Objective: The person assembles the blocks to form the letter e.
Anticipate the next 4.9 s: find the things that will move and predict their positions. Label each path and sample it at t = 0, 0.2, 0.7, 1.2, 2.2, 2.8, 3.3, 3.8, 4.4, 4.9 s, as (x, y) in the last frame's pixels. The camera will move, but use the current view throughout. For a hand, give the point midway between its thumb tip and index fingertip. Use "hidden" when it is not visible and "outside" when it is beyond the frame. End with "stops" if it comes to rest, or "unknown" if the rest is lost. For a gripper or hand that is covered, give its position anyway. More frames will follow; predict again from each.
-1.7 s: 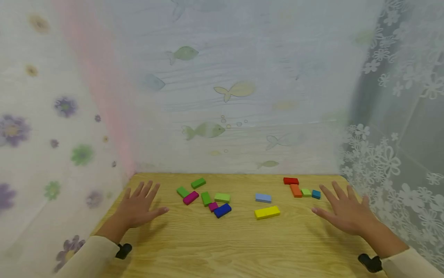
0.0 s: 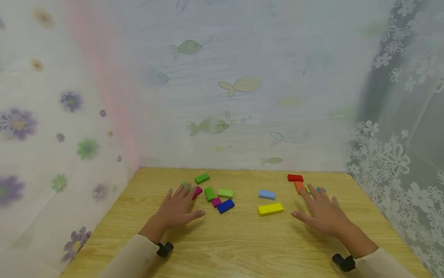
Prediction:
dark blue block: (225, 206) (225, 206) (225, 206) (225, 206) (226, 206) (226, 207) (227, 208) (229, 214) (231, 219) (233, 223)
long yellow block: (271, 208) (271, 208) (271, 208) (271, 208) (270, 209) (270, 209) (270, 211) (268, 215) (266, 220) (264, 225)
left hand: (197, 199) (205, 201) (217, 205) (222, 207) (222, 208) (223, 207) (223, 208) (225, 214) (227, 219) (229, 224)
right hand: (291, 199) (287, 200) (277, 205) (272, 208) (274, 208) (274, 210) (274, 212) (272, 217) (270, 223) (268, 227)

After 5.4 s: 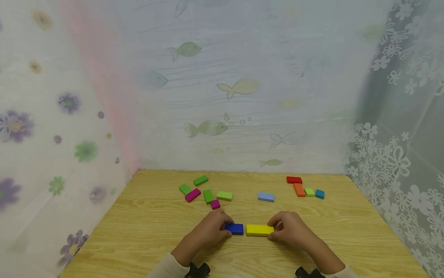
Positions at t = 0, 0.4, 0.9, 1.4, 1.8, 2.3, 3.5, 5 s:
right hand: (265, 233) (263, 234) (262, 234) (262, 234) (263, 234) (262, 234) (278, 205) (297, 187)

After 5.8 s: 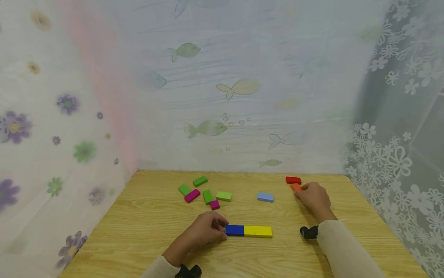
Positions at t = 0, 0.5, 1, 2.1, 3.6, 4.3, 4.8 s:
orange block: (297, 189) (295, 189) (293, 186) (285, 194) (272, 216) stops
right hand: (296, 191) (295, 191) (291, 189) (283, 196) (270, 220) stops

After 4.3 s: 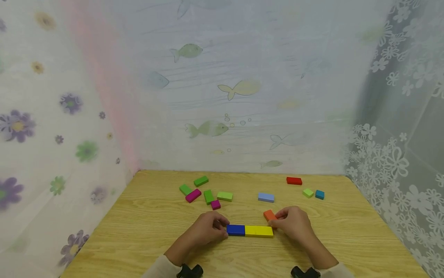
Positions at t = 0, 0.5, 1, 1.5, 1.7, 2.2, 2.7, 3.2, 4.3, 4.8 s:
right hand: (269, 221) (268, 221) (267, 221) (267, 221) (267, 220) (267, 218) (269, 214) (272, 206) (288, 179) (294, 180)

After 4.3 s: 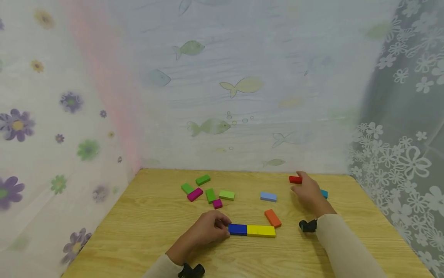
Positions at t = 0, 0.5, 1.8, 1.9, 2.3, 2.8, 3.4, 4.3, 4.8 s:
red block: (296, 180) (294, 182) (288, 183) (288, 183) (286, 183) (282, 187) (271, 193) (260, 201) (257, 202)
right hand: (291, 178) (297, 180) (288, 186) (288, 186) (285, 186) (281, 190) (270, 197) (260, 204) (257, 205)

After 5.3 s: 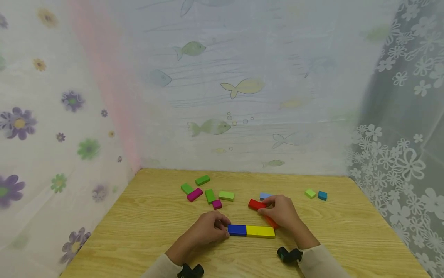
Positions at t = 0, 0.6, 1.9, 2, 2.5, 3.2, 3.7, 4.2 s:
right hand: (256, 208) (256, 209) (257, 209) (256, 209) (259, 205) (267, 195) (269, 198) (268, 199)

